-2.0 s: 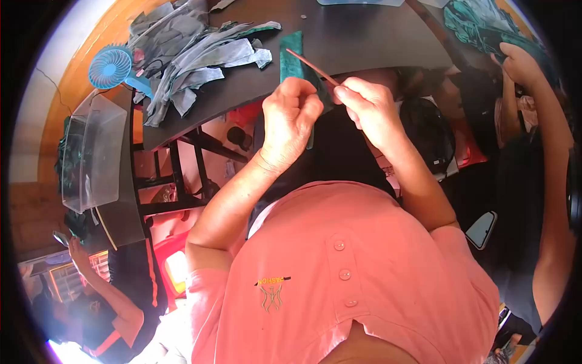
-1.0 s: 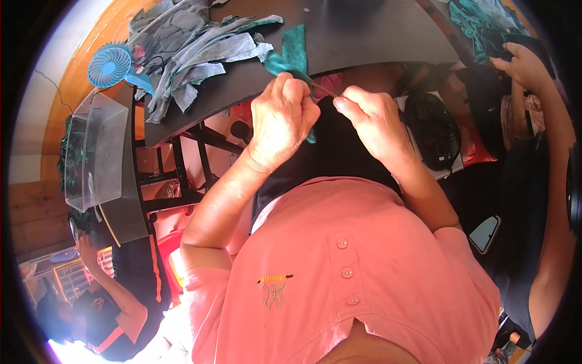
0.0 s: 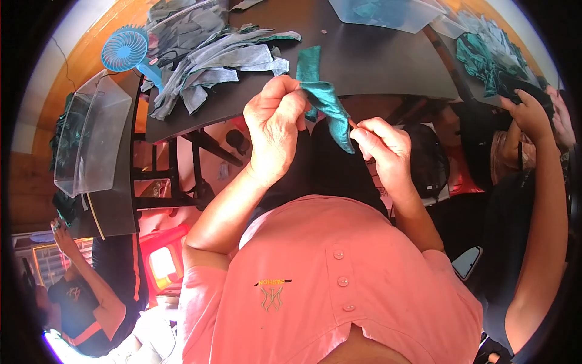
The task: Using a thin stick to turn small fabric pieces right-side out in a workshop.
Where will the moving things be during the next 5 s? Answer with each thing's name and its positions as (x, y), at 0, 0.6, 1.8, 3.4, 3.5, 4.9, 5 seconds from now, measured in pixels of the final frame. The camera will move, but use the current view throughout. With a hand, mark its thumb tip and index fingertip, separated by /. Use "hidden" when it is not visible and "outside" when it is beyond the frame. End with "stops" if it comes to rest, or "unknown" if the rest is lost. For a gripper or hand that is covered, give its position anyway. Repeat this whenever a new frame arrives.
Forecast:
thin wooden stick: (353, 124) (351, 127) (356, 137) hidden hidden (367, 144) (373, 138)
green velvet fabric piece: (331, 107) (330, 108) (337, 136) (338, 134) (338, 133) (352, 124) (357, 121)
left hand: (301, 93)/(309, 95) (313, 110)/(309, 76) (324, 115)/(329, 102) (319, 130)/(330, 132) (320, 131)/(329, 134) (333, 114)/(339, 118) (341, 111)/(350, 109)
right hand: (359, 132)/(356, 136) (356, 135)/(354, 140) (357, 140)/(356, 144) (354, 152)/(353, 164) (354, 153)/(354, 164) (372, 143)/(372, 146) (379, 139)/(377, 142)

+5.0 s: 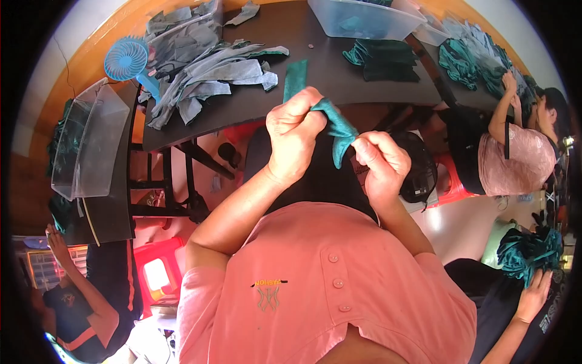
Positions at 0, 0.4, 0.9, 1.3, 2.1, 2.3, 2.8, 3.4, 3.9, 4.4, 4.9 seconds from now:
thin wooden stick: (354, 141) (372, 134) (385, 90) (436, 61) (396, 23) (385, 46) (387, 86) (329, 145) (322, 141) (321, 144) (322, 149)
green velvet fabric piece: (338, 126) (329, 109) (366, 141) (395, 106) (376, 46) (370, 52) hidden hidden hidden hidden hidden
green velvet fabric piece: (296, 82) (296, 82) (296, 82) (296, 82) (296, 82) (296, 82) (322, 73) (314, 91) (314, 89) (313, 90) (309, 91)
left hand: (323, 117)/(331, 115) (308, 92)/(318, 78) (372, 117)/(375, 112) (390, 87)/(399, 118) (358, 41)/(346, 45) (353, 49)/(340, 47) (300, 93)/(289, 94) (288, 98)/(283, 96) (286, 92)/(282, 92) (285, 92)/(282, 92) (283, 101)/(276, 99)
right hand: (360, 141)/(359, 145) (375, 150)/(380, 149) (380, 107)/(382, 107) (420, 69)/(419, 69) (404, 41)/(403, 38) (394, 48)/(393, 46) (396, 95)/(389, 110) (324, 135)/(320, 145) (317, 126)/(314, 138) (315, 131)/(313, 143) (313, 129)/(310, 143)

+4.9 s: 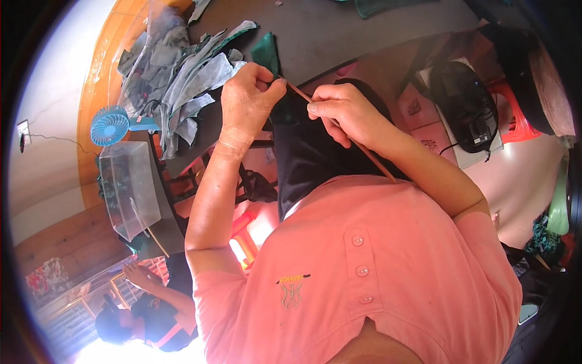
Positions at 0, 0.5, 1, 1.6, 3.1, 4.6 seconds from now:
thin wooden stick: (335, 125) (336, 125) (331, 127) (340, 157) hidden (357, 138)
green velvet fabric piece: (275, 76) (271, 81) (268, 82) (254, 137) (281, 160) (274, 181)
left hand: (275, 80)/(267, 81) (268, 79)/(265, 79) (267, 82)/(266, 81) (283, 126)/(258, 106) (336, 149)/(321, 122) (273, 134)/(271, 126)
right hand: (314, 106)/(319, 120) (315, 107)/(322, 122) (313, 116)/(319, 128) (314, 131)/(310, 138) (362, 142)/(355, 143) (364, 145)/(361, 153)

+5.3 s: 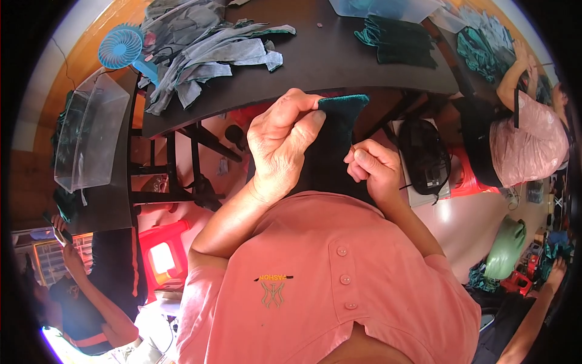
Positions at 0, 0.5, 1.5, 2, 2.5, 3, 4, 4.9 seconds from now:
thin wooden stick: (352, 147) (358, 144) (353, 146) (355, 149) (358, 150) (360, 149) (349, 165) hidden
green velvet fabric piece: (339, 123) (337, 123) (330, 127) (330, 131) (331, 131) (330, 132) (325, 146) (330, 145)
left hand: (320, 117)/(322, 109) (313, 122)/(317, 120) (303, 105)/(314, 99) (303, 114)/(314, 108) (300, 115)/(312, 108) (304, 116)/(313, 107) (306, 121)/(311, 119) (319, 123)/(322, 121)
right hand: (357, 151)/(350, 162) (363, 149)/(355, 160) (359, 152)/(355, 160) (360, 153)/(357, 158) (363, 157)/(360, 159) (365, 157)/(360, 156) (354, 166)/(349, 174) (350, 158)/(340, 143)

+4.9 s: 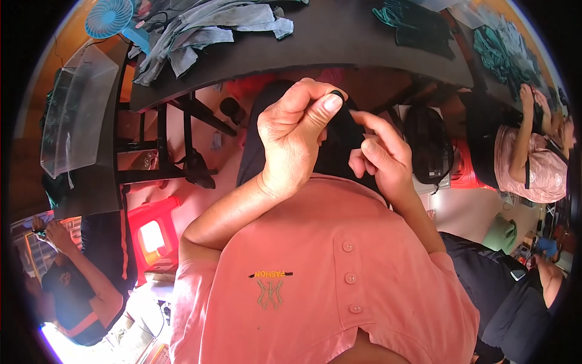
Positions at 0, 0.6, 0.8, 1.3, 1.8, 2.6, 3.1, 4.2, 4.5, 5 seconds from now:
thin wooden stick: hidden hidden hidden hidden hidden hidden hidden hidden (362, 121) (366, 138)
green velvet fabric piece: (344, 126) (342, 143) (338, 141) (334, 133) (333, 132) (336, 127) (326, 137) (332, 134) (354, 107) (351, 118)
left hand: (337, 100)/(340, 99) (328, 116)/(336, 113) (324, 110)/(330, 108) (317, 106)/(324, 99) (317, 108)/(323, 106) (310, 117)/(321, 101) (300, 116)/(311, 120) (322, 113)/(325, 103) (350, 168)/(364, 161) (372, 129)/(361, 84)
right hand: (364, 142)/(352, 124) (358, 149)/(352, 152) (356, 146)/(349, 150) (357, 149)/(347, 133) (355, 153)/(348, 133) (358, 149)/(350, 134) (347, 158)/(337, 148) (354, 150)/(345, 141) (368, 128)/(363, 125) (369, 143)/(362, 144)

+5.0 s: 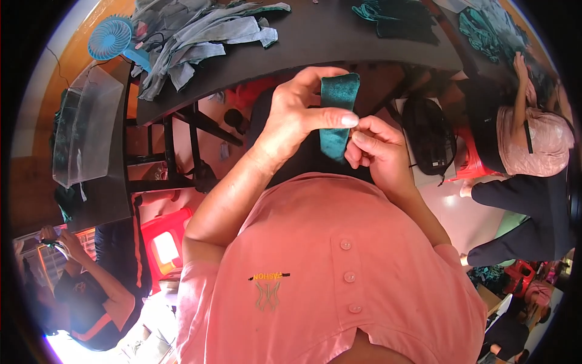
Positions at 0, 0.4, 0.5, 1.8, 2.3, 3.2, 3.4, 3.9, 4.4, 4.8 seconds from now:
thin wooden stick: (355, 129) (350, 136) (357, 127) (364, 121) (366, 122) (368, 122) (369, 122) (368, 129) stops
green velvet fabric piece: (336, 111) (335, 122) (339, 107) (348, 102) (349, 102) (343, 101) (350, 101) (348, 113) stops
left hand: (354, 118)/(341, 78) (357, 109)/(344, 101) (357, 104)/(343, 95) (359, 96)/(355, 90) (369, 106)/(345, 115) (331, 104)/(329, 96) (321, 98)/(312, 61) (325, 98)/(334, 95) (324, 99)/(331, 76) (325, 99)/(335, 89)
right hand: (358, 134)/(352, 136) (356, 141)/(346, 143) (360, 136)/(352, 138) (370, 130)/(365, 124) (363, 137)/(358, 132) (374, 129)/(367, 131) (373, 131)/(369, 131) (372, 134)/(369, 131) stops

